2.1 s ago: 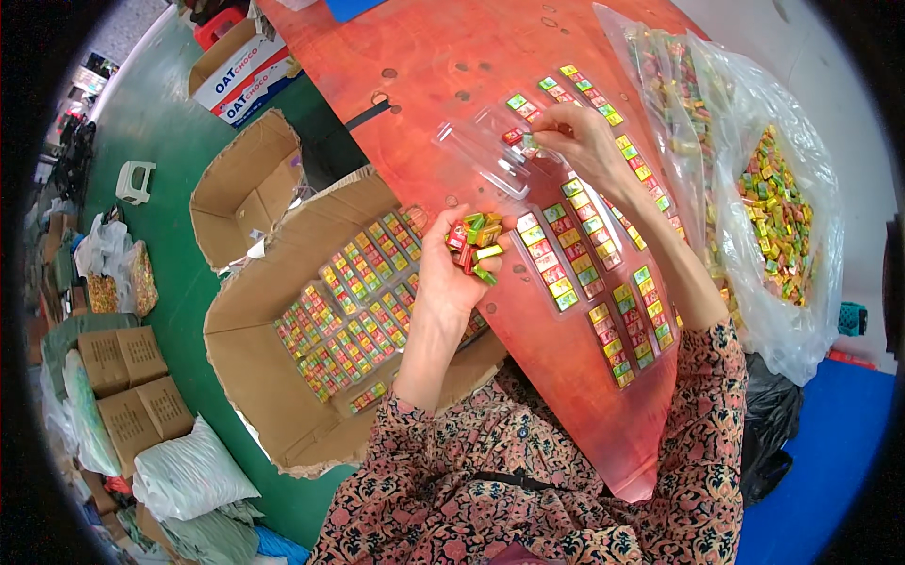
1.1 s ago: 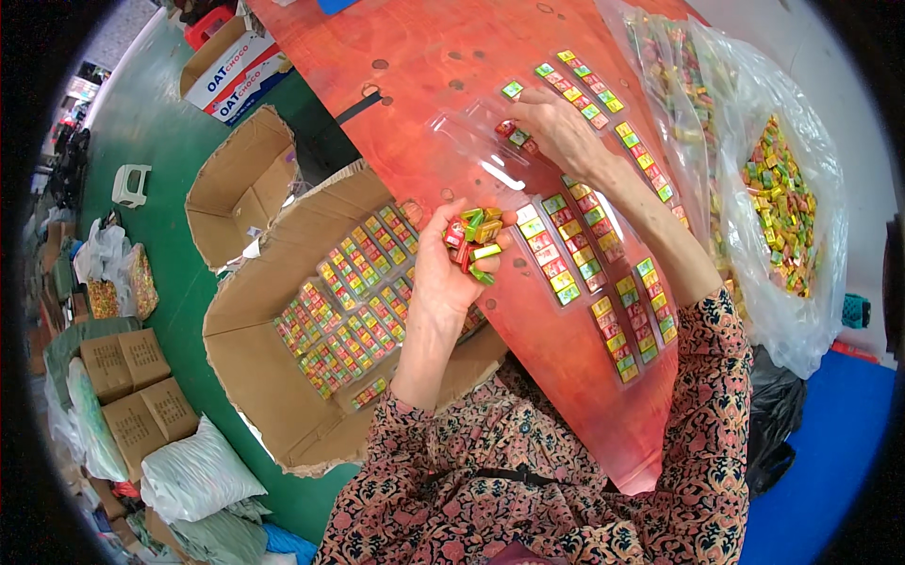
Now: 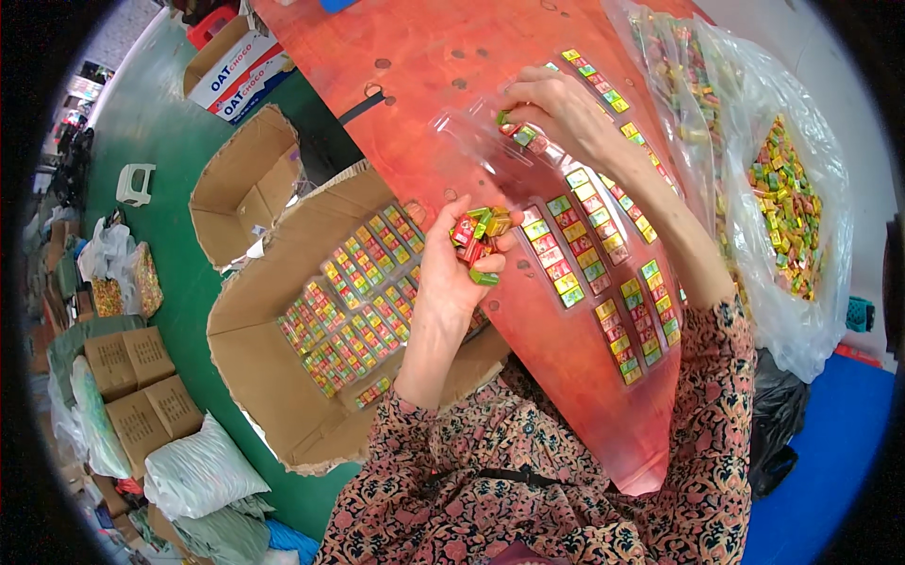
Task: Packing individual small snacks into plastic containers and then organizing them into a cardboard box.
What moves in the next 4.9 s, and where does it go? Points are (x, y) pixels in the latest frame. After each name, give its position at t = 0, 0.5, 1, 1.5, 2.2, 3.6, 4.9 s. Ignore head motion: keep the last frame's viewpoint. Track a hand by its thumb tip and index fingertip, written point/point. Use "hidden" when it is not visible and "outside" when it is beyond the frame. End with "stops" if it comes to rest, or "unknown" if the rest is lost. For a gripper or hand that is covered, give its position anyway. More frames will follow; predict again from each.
handful of small wrapped snacks: (479, 240) (475, 242) (476, 241) (467, 239) (471, 259) (474, 238) (470, 233)
left hand: (459, 197)/(493, 201) (455, 198)/(492, 202) (454, 199)/(493, 203) (452, 193)/(484, 196) (441, 200)/(463, 199) (443, 193)/(492, 198) (446, 191)/(479, 198)
right hand: (510, 118)/(507, 112) (495, 117)/(488, 114) (504, 114)/(494, 111) (487, 204)/(481, 195) (457, 223)/(453, 211) (525, 119)/(521, 111) (503, 229)/(500, 212)

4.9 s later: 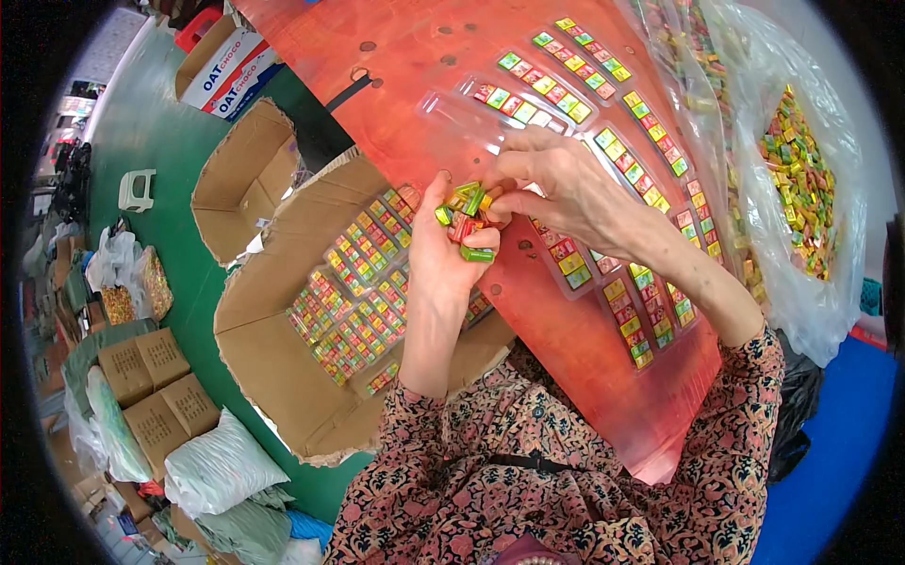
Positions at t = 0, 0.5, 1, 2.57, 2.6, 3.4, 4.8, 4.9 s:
yellow wrapped snack: (486, 202) (545, 135) (554, 127) (553, 128) (553, 128) (553, 128) hidden hidden
left hand: (440, 172)/(475, 177) (440, 173)/(482, 176) (440, 175)/(485, 173) (436, 180)/(460, 167) (436, 180)/(462, 164) (434, 185)/(458, 169) (445, 175)/(474, 170) (444, 169)/(470, 164)
right hand: (500, 210)/(496, 192) (542, 133)/(546, 136) (566, 113)/(569, 113) (494, 255)/(487, 240) (497, 251)/(491, 237) (472, 194)/(466, 184) (481, 72)/(483, 70) (485, 78)/(484, 83)

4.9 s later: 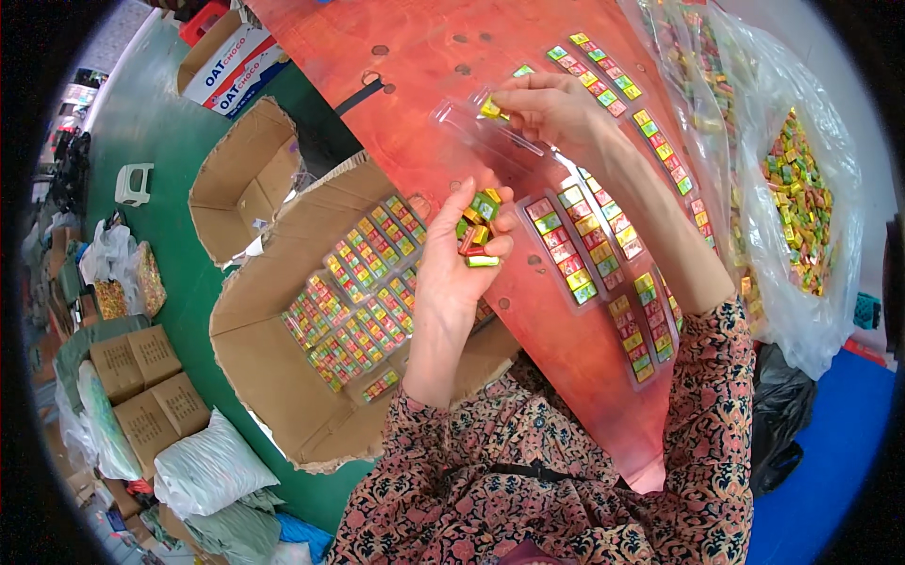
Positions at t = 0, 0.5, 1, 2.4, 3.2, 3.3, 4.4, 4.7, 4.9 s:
handful of small wrapped snacks: (478, 226) (481, 216) (475, 211) (474, 213) (475, 213) (475, 213) (474, 214) (469, 214) (462, 210)
yellow wrapped snack: (491, 107) (500, 151) (491, 112) (480, 100) stops
left hand: (456, 181)/(482, 177) (470, 167)/(489, 169) (468, 167)/(484, 165) (463, 169)/(484, 163) (464, 169)/(486, 165) (464, 169)/(486, 165) (462, 169)/(484, 167) (455, 168)/(480, 164) (452, 167)/(474, 161)
right hand: (500, 92)/(498, 95) (500, 143)/(499, 143) (500, 125)/(498, 111) (492, 104)/(488, 97) (499, 103)/(501, 93) (499, 103)/(501, 92) (513, 105)/(500, 97) (550, 83)/(539, 69) (592, 108)/(588, 101)

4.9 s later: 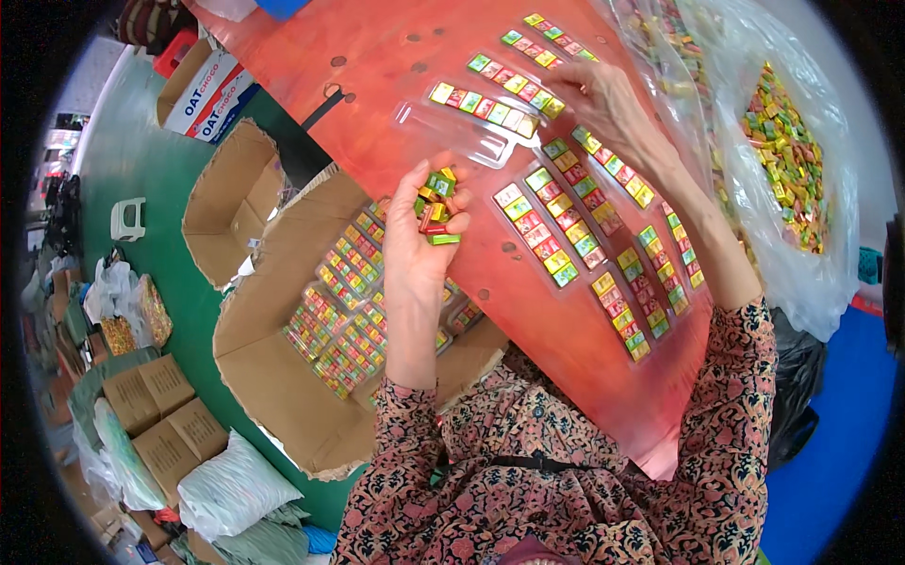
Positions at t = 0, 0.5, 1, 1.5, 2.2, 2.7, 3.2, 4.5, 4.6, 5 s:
handful of small wrapped snacks: (437, 205) (438, 197) (438, 199) (456, 234) (471, 257) (424, 218) (411, 184) (399, 181) stops
yellow wrapped snack: hidden hidden hidden hidden (500, 231) (505, 150) (459, 130) stops
left hand: (421, 163)/(443, 155) (422, 156)/(445, 151) (418, 158)/(443, 151) (448, 194)/(466, 185) (471, 219)/(486, 217) (419, 175)/(436, 166) (405, 144)/(416, 139) (390, 141)/(406, 139) stops
right hand: (558, 86)/(554, 79) (473, 129)/(466, 90) (543, 72)/(530, 60) (512, 227)/(505, 210) (514, 229)/(503, 215) (516, 151)/(515, 136) (474, 125)/(470, 119) (522, 123)/(535, 111) stops

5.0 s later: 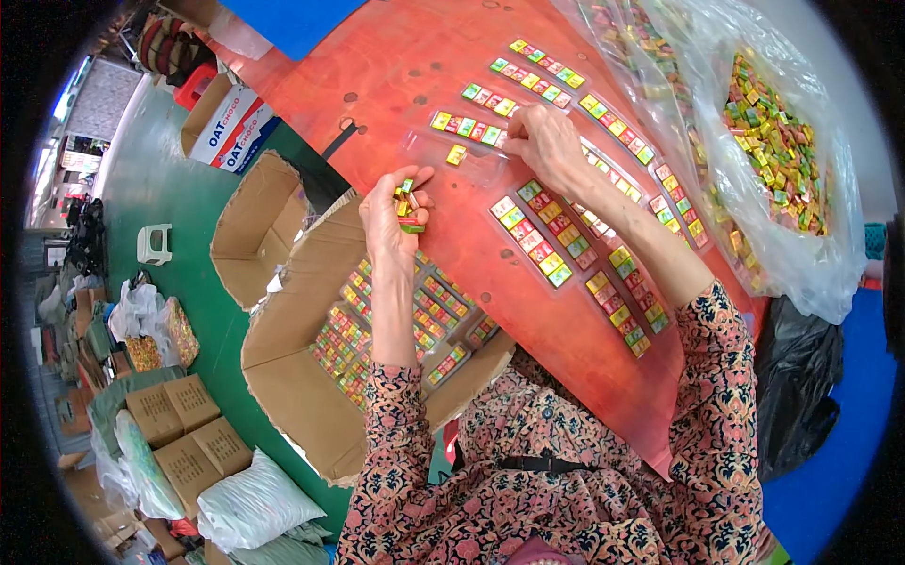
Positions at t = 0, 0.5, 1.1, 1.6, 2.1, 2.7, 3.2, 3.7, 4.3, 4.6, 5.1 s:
handful of small wrapped snacks: (406, 205) (405, 205) (406, 206) (408, 205) (407, 207) (390, 205) (392, 149) (411, 138) (417, 135) (420, 137) (410, 152)
left hand: (395, 171)/(412, 169) (397, 170)/(412, 169) (398, 170)/(411, 169) (399, 170)/(414, 168) (397, 171)/(415, 169) (382, 170)/(397, 167) (390, 116)/(401, 117) (425, 117)/(435, 122) (430, 118)/(438, 124) (438, 120)/(446, 127) (416, 114)/(426, 117)
right hand: (512, 138)/(517, 132) (536, 127)/(538, 127) (515, 142)/(521, 136) (513, 145)/(522, 136) (509, 142)/(523, 136) (509, 137)/(517, 133) (507, 141)/(514, 132) (505, 143)/(508, 131) (531, 137)/(537, 136) (531, 136)/(535, 133) (505, 126)/(507, 124)

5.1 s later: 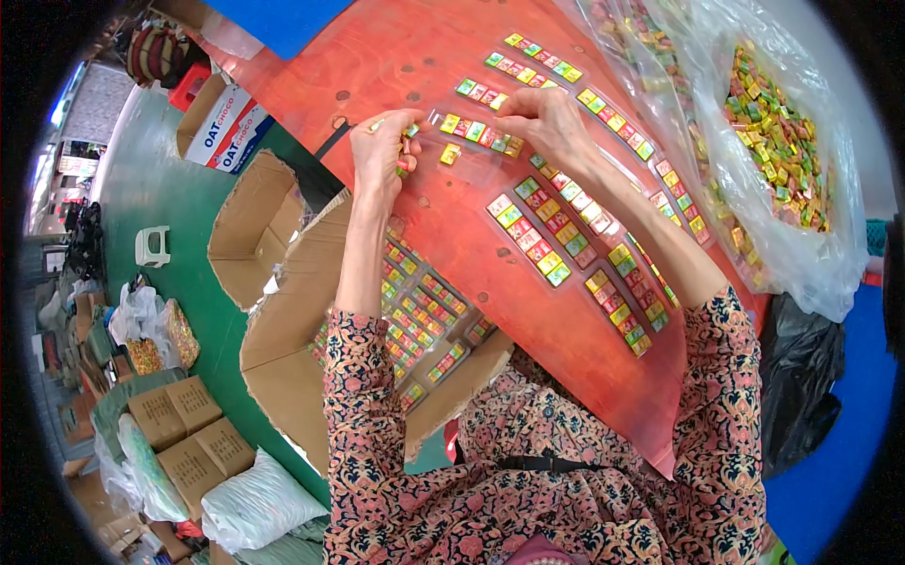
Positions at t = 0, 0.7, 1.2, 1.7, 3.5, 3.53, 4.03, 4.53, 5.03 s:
handful of small wrapped snacks: (406, 150) (407, 138) (405, 138) (408, 187) (429, 242) (429, 242) (421, 212) (422, 218) (422, 220)
left hand: (411, 111)/(422, 114) (417, 113)/(425, 119) (414, 114)/(426, 119) (401, 141)/(431, 145) (409, 214)/(457, 199) (408, 214)/(455, 200) (397, 201)/(434, 174) (392, 209)/(417, 179) (393, 209)/(418, 179)
right hand: (503, 122)/(505, 120) (442, 109)/(450, 109) (447, 111)/(453, 105) (460, 147)/(457, 141) (448, 266)/(446, 257) (447, 268)/(448, 259) (447, 245)/(438, 232) (442, 181)/(438, 170) (479, 168)/(463, 158)

